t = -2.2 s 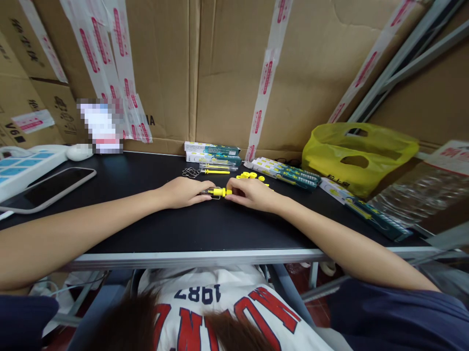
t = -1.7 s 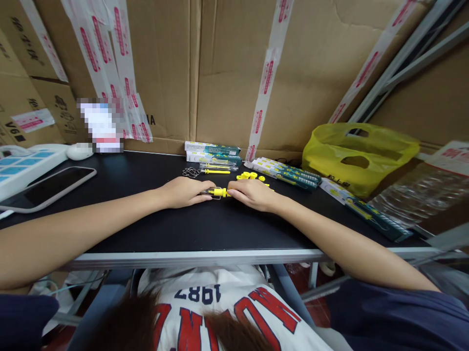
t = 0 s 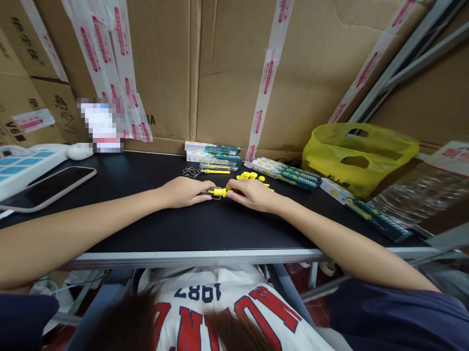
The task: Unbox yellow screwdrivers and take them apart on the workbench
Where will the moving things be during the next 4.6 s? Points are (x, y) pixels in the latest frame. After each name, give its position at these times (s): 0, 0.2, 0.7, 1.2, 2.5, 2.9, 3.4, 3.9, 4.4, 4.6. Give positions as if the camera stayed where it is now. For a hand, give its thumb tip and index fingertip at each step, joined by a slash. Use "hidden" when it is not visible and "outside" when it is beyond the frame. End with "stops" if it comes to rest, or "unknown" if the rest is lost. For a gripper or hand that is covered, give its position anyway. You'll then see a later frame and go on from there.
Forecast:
yellow screwdriver body: (213, 192) (213, 192) (212, 192) (212, 191) (211, 187) (214, 177) (214, 178) (214, 175) (216, 177) (216, 178)
metal wire clip: (217, 198) (217, 198) (217, 198) (217, 197) (216, 192) (218, 182) (211, 187) (214, 187) stops
yellow plastic collar: (221, 192) (221, 192) (221, 192) (220, 191) (220, 187) (223, 177) stops
left hand: (210, 197)/(214, 189) (210, 198)/(213, 189) (210, 197)/(214, 189) (210, 197)/(213, 189) (209, 194)/(215, 179) (208, 184)/(213, 166) (207, 187)/(218, 172) (207, 184)/(216, 169) (211, 188)/(219, 170) (209, 187)/(218, 172)
right hand: (227, 195)/(229, 195) (228, 198)/(230, 193) (228, 194)/(231, 196) (227, 202)/(230, 191) (242, 198)/(233, 191) (228, 182)/(229, 193) (212, 185)/(220, 189) (216, 186)/(221, 186) (216, 190)/(215, 191) (218, 194)/(216, 193)

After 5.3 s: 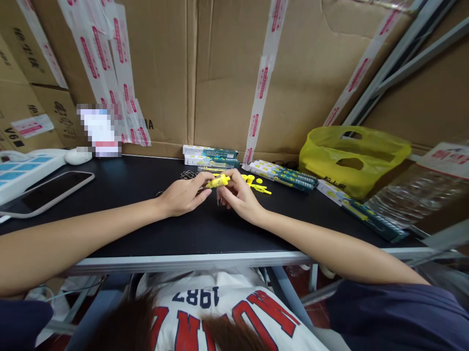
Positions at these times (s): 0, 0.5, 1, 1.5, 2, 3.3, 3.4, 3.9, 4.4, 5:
yellow plastic collar: (220, 180) (217, 186) (215, 188) (215, 191) (216, 191) (216, 185) (216, 184) (215, 180) (218, 189) (217, 188)
left hand: (207, 190)/(211, 178) (214, 193)/(209, 189) (213, 195)/(209, 191) (212, 196)/(206, 197) (212, 196)/(205, 195) (212, 191)/(214, 181) (212, 190)/(214, 181) (211, 188)/(209, 181) (213, 195)/(207, 192) (212, 194)/(209, 187)
right hand: (219, 186)/(222, 183) (218, 191)/(217, 190) (217, 191)/(216, 192) (217, 194)/(217, 196) (215, 191)/(216, 194) (216, 195)/(221, 204) (217, 194)/(220, 203) (219, 190)/(222, 198) (219, 190)/(219, 190) (215, 189)/(213, 191)

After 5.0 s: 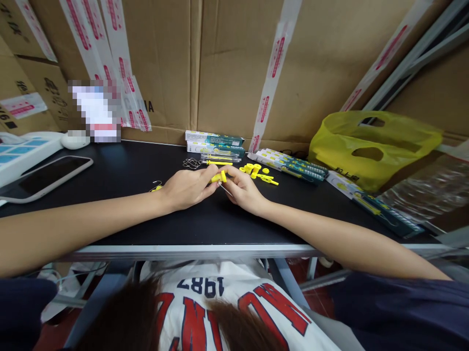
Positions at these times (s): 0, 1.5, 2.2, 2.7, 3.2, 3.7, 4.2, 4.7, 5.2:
metal wire clip: (226, 189) (225, 188) (219, 181) (220, 183) (219, 183) (219, 187) (225, 185) (226, 191) (226, 187)
right hand: (219, 178)/(217, 180) (217, 176)/(217, 181) (217, 186)/(221, 190) (218, 189)/(222, 195) (218, 187)/(225, 191) (220, 191)/(225, 197) (227, 175)/(231, 180) (220, 181)/(219, 179) (217, 175)/(222, 180)

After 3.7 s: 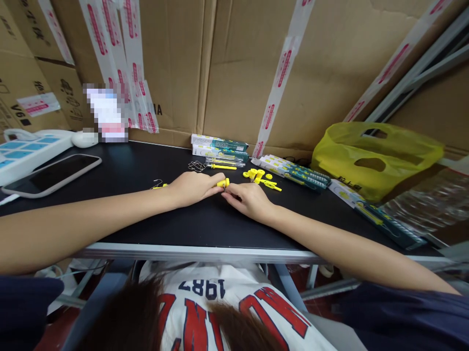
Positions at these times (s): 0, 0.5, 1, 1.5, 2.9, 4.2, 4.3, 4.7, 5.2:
left hand: (222, 189)/(217, 184) (222, 181)/(218, 174) (223, 187)/(217, 181) (223, 181)/(217, 176) (217, 183)/(213, 179) (215, 182)/(212, 176) (214, 183)/(212, 178) (216, 185)/(214, 183) (217, 188)/(213, 185)
right hand: (224, 195)/(230, 200) (233, 178)/(236, 183) (226, 184)/(225, 183) (223, 178)/(227, 183) (226, 192)/(223, 189) (220, 184)/(222, 190) (220, 185)/(224, 191) (223, 191)/(227, 193) (224, 192)/(228, 195)

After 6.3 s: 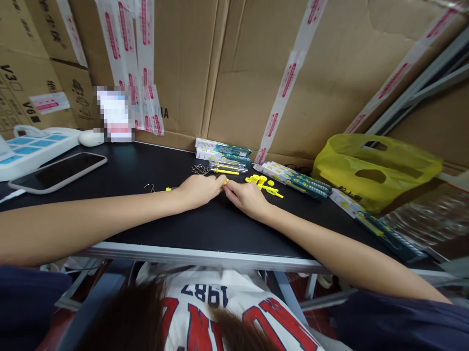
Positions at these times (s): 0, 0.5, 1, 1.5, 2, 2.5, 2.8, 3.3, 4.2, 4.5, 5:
yellow screwdriver body: (224, 182) (220, 181) (219, 182) (215, 183) (214, 184) (217, 189) (217, 191) (217, 200) (219, 197) stops
metal wire clip: (226, 189) (226, 188) (226, 188) (229, 188) (232, 186) (233, 180) (232, 180) (206, 169) hidden hidden hidden
yellow plastic collar: (226, 181) (223, 180) (223, 180) (220, 182) (219, 184) (222, 188) (222, 190) (226, 199) (227, 196) (229, 196) (235, 188)
left hand: (219, 188)/(219, 184) (219, 184)/(216, 180) (218, 186)/(213, 180) (217, 187)/(212, 183) (217, 188)/(211, 185) (223, 186)/(212, 195) (222, 189)/(213, 197) (221, 203)/(222, 199) (224, 201)/(222, 198) (221, 200)/(221, 197) (219, 198)/(220, 194)
right hand: (225, 189)/(226, 193) (224, 189)/(228, 194) (229, 191)/(236, 191) (230, 189)/(239, 185) (234, 180)/(245, 178) (237, 174)/(245, 174) (237, 173)/(243, 176) (208, 169)/(210, 173) (229, 204)/(228, 195) (232, 202)/(233, 197) (238, 195)/(236, 188)

